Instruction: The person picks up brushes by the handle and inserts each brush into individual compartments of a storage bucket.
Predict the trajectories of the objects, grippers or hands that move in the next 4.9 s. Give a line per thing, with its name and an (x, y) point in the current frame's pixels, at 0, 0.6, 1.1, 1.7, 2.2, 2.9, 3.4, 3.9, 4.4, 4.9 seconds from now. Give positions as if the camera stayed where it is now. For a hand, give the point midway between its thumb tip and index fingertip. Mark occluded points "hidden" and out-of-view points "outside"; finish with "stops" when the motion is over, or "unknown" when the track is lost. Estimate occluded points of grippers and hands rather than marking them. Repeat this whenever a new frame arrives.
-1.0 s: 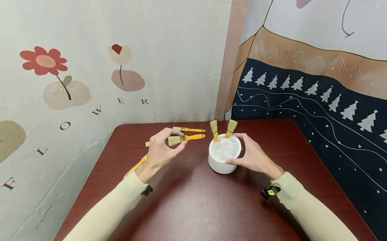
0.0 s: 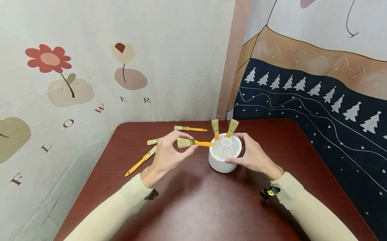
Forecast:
yellow-handled paint brush: (195, 143) (202, 145) (206, 144) (206, 143) (208, 141) (211, 134) stops
yellow-handled paint brush: (143, 159) (143, 159) (143, 159) (143, 159) (143, 159) (143, 159) (143, 159) (143, 159) (150, 152) (149, 153)
left hand: (189, 144) (196, 144) (200, 143) (202, 142) (204, 143) (182, 146) (163, 147) (150, 150) (143, 154) (143, 157)

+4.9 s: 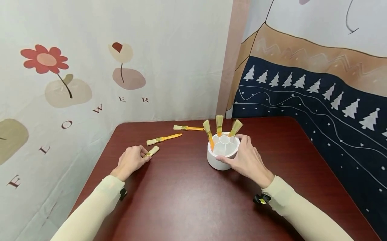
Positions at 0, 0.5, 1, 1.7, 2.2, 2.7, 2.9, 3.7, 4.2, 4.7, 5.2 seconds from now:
yellow-handled paint brush: (148, 155) (148, 154) (155, 149) (170, 142) (181, 138) (188, 139) (192, 139) (205, 139) (210, 145) stops
left hand: (142, 157) (143, 156) (150, 151) (165, 143) (176, 138) (183, 138) (186, 137) (198, 137) (205, 147) stops
right hand: (223, 147) (227, 142) stops

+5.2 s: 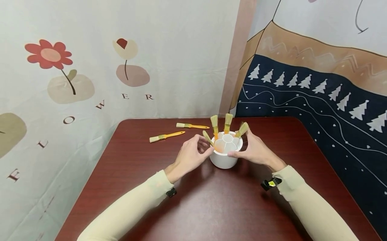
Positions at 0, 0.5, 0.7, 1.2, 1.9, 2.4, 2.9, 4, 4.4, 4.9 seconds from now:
yellow-handled paint brush: (211, 142) (210, 134) stops
left hand: (205, 146) (194, 145) (188, 144) (174, 139) (161, 135) (158, 137) stops

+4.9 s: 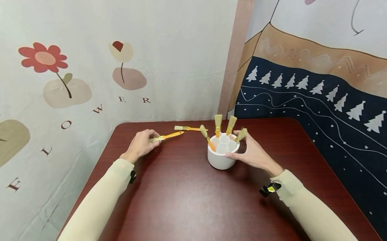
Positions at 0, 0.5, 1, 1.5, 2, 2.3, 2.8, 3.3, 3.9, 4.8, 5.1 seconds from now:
yellow-handled paint brush: (165, 137) (164, 135) (170, 136) (184, 139) (201, 144) (208, 147) (211, 145) stops
left hand: (154, 140) (155, 135) (162, 136) (176, 138) (193, 144) (200, 145) (206, 147) (193, 140) (179, 131) stops

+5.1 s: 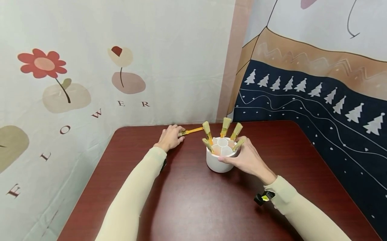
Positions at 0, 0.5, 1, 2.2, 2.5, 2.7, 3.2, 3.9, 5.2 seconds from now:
yellow-handled paint brush: (189, 132) (190, 133) (189, 133) (186, 134) (185, 135) (184, 135) (186, 133) (181, 143) (212, 148)
left hand: (179, 134) (179, 135) (178, 135) (175, 136) (175, 136) (175, 135) (178, 131) (168, 134) (202, 143)

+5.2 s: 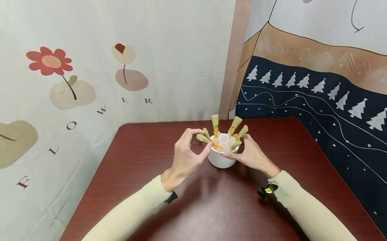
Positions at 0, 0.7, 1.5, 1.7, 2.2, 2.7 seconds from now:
left hand: (203, 138) (207, 140) (209, 142) (209, 142) (210, 143) (212, 144)

